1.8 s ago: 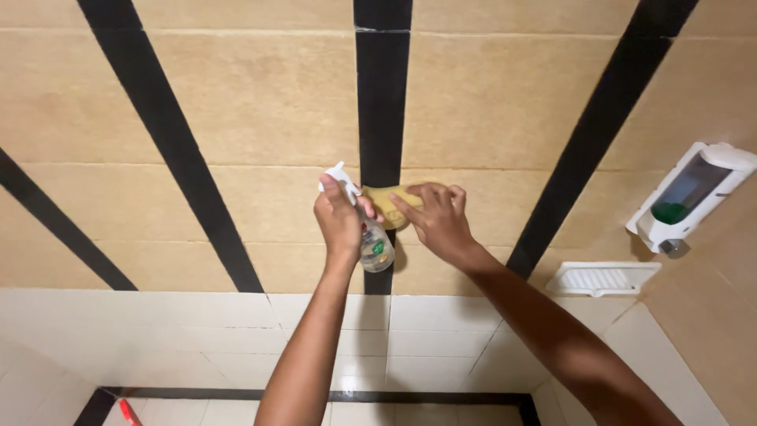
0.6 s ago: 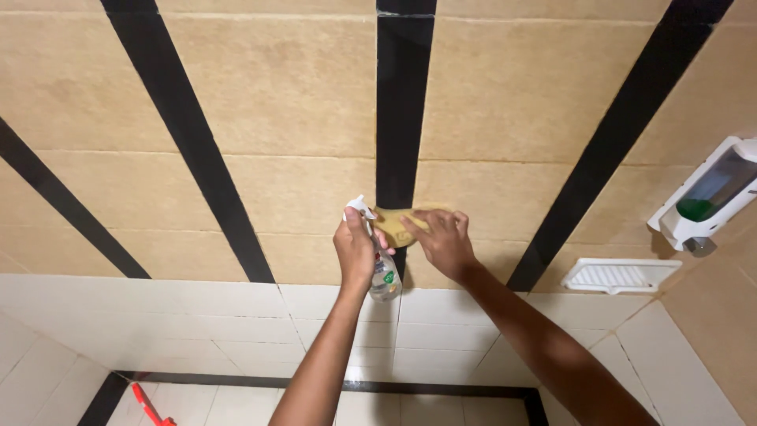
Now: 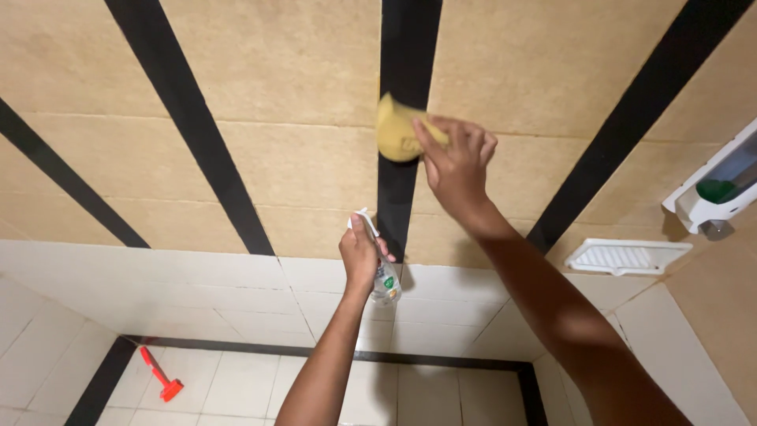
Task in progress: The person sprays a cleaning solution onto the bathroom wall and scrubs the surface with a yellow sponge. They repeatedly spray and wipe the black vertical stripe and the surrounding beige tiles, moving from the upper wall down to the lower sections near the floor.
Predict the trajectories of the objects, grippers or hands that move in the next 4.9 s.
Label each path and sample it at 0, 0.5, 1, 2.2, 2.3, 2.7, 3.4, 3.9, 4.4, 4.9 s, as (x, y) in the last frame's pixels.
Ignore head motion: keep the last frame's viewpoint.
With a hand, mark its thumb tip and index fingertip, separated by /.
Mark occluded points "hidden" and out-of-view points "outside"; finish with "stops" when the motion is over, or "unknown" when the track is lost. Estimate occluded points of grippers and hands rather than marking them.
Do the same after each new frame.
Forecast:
yellow sponge: (407, 130) (402, 236) (395, 142) (408, 146) (393, 152) (376, 236) (380, 201) (374, 239) (384, 240) (387, 228)
clear spray bottle with white trigger: (380, 265) (377, 268) (377, 272) (364, 280) (363, 281) (358, 287) (357, 298) (359, 299) (360, 300) (367, 305)
left hand: (353, 214)/(376, 239) (348, 217)/(372, 239) (347, 225)/(375, 234) (334, 234)/(363, 248) (332, 235)/(362, 249) (322, 244)/(353, 257) (321, 257)/(351, 261) (321, 260)/(352, 267) (322, 262)/(354, 265) (330, 267)/(362, 272)
right hand: (427, 152)/(415, 122) (423, 243)/(402, 229) (420, 160)/(405, 133) (427, 169)/(414, 140) (416, 172)/(403, 144) (395, 242)/(372, 229) (403, 214)/(383, 194) (393, 248)/(374, 235) (404, 254)/(383, 239) (407, 238)/(389, 222)

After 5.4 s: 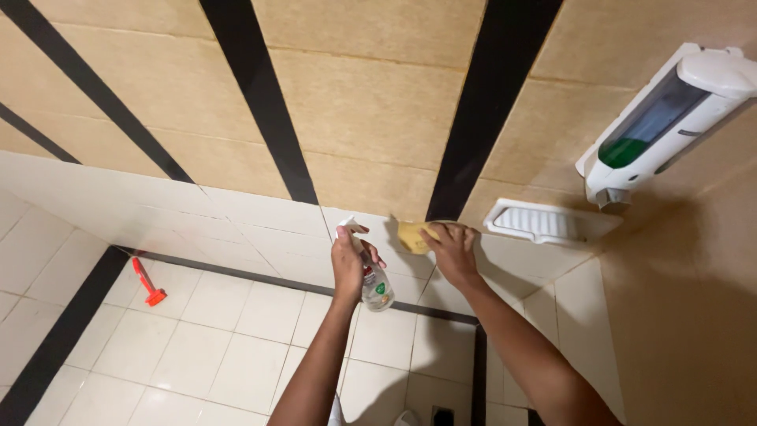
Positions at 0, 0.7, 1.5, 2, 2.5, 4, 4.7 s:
yellow sponge: (419, 237) (427, 241) (482, 236) (454, 172) (445, 226) (490, 183) (502, 181)
clear spray bottle with white trigger: (370, 272) (397, 275) (412, 280) (414, 283) (411, 288) (426, 258) (440, 273)
left hand: (337, 227)/(368, 233) (413, 244)/(400, 240) (423, 241)/(418, 249) (426, 249)/(419, 248) (423, 254)/(415, 252) (442, 219)/(438, 213) (454, 231)/(458, 231)
right hand: (438, 247)/(421, 233) (439, 268)/(439, 240) (485, 262)/(500, 234) (465, 198)/(472, 170) (455, 233)/(449, 220) (507, 201)/(501, 179) (524, 197)/(514, 174)

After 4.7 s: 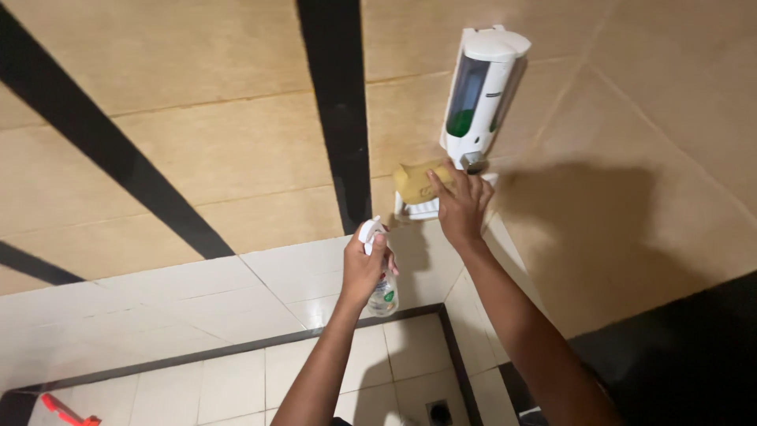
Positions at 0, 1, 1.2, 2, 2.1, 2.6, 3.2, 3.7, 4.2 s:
yellow sponge: (421, 182) (401, 165) (404, 134) (392, 112) (390, 122) (387, 108) (361, 64) (347, 133) (349, 72)
clear spray bottle with white trigger: (380, 275) (382, 278) (395, 267) (378, 210) (374, 186) (367, 179) (334, 192) (317, 210) (303, 231)
left hand: (382, 233)/(388, 233) (371, 232)/(389, 234) (381, 220)/(403, 221) (330, 165)/(380, 155) (316, 133)/(373, 120) (293, 120)/(354, 127) (269, 133)/(327, 137) (253, 155)/(309, 156) (228, 191)/(289, 178)
right hand: (444, 193)/(429, 174) (425, 174)/(410, 155) (435, 148)/(411, 120) (421, 136)/(406, 104) (416, 148)/(399, 116) (420, 126)/(402, 93) (388, 100)/(377, 52) (375, 144)/(353, 119) (375, 109)/(362, 66)

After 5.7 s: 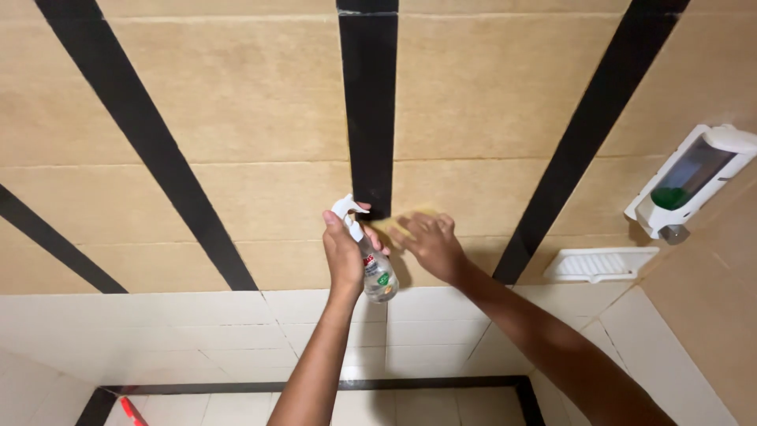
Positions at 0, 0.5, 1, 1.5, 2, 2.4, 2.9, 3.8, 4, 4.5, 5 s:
yellow sponge: (402, 225) (394, 128) (388, 208) (402, 233) (399, 191) (402, 270) (415, 176) (388, 276) (396, 278) (361, 162) (387, 188)
clear spray bottle with white trigger: (371, 257) (367, 267) (360, 267) (368, 296) (369, 317) (372, 325) (380, 329) (358, 318) (347, 323) (335, 309) (345, 262)
left hand: (321, 212)/(368, 209) (324, 223)/(366, 227) (319, 222)/(360, 220) (333, 248)/(365, 265) (341, 269)/(370, 278) (343, 277)/(372, 285) (356, 279)/(383, 288) (319, 272)/(355, 278) (310, 277)/(347, 283) (293, 264)/(333, 265) (290, 219)/(335, 228)
right hand: (410, 240)/(390, 229) (420, 145)/(406, 117) (414, 217)/(394, 200) (424, 237)/(410, 225) (419, 207)/(407, 187) (427, 276)/(405, 263) (438, 192)/(426, 170) (408, 287)/(393, 271) (416, 285)/(401, 269) (384, 175)/(370, 148) (408, 207)/(394, 181)

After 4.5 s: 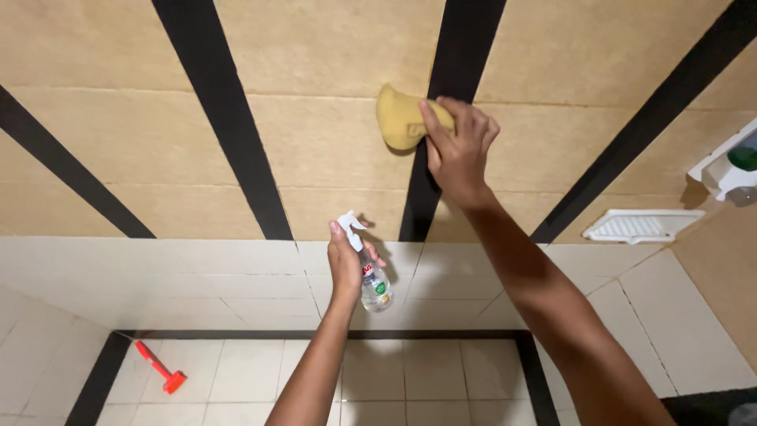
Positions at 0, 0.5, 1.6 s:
yellow sponge: (408, 118) (428, 150) (422, 131)
clear spray bottle with white trigger: (369, 270) (382, 223) (408, 168)
left hand: (329, 223)/(366, 227) (330, 175)/(372, 188) (366, 106)/(405, 109)
right hand: (430, 135)/(422, 102) (447, 171)/(439, 142) (447, 154)/(436, 120)

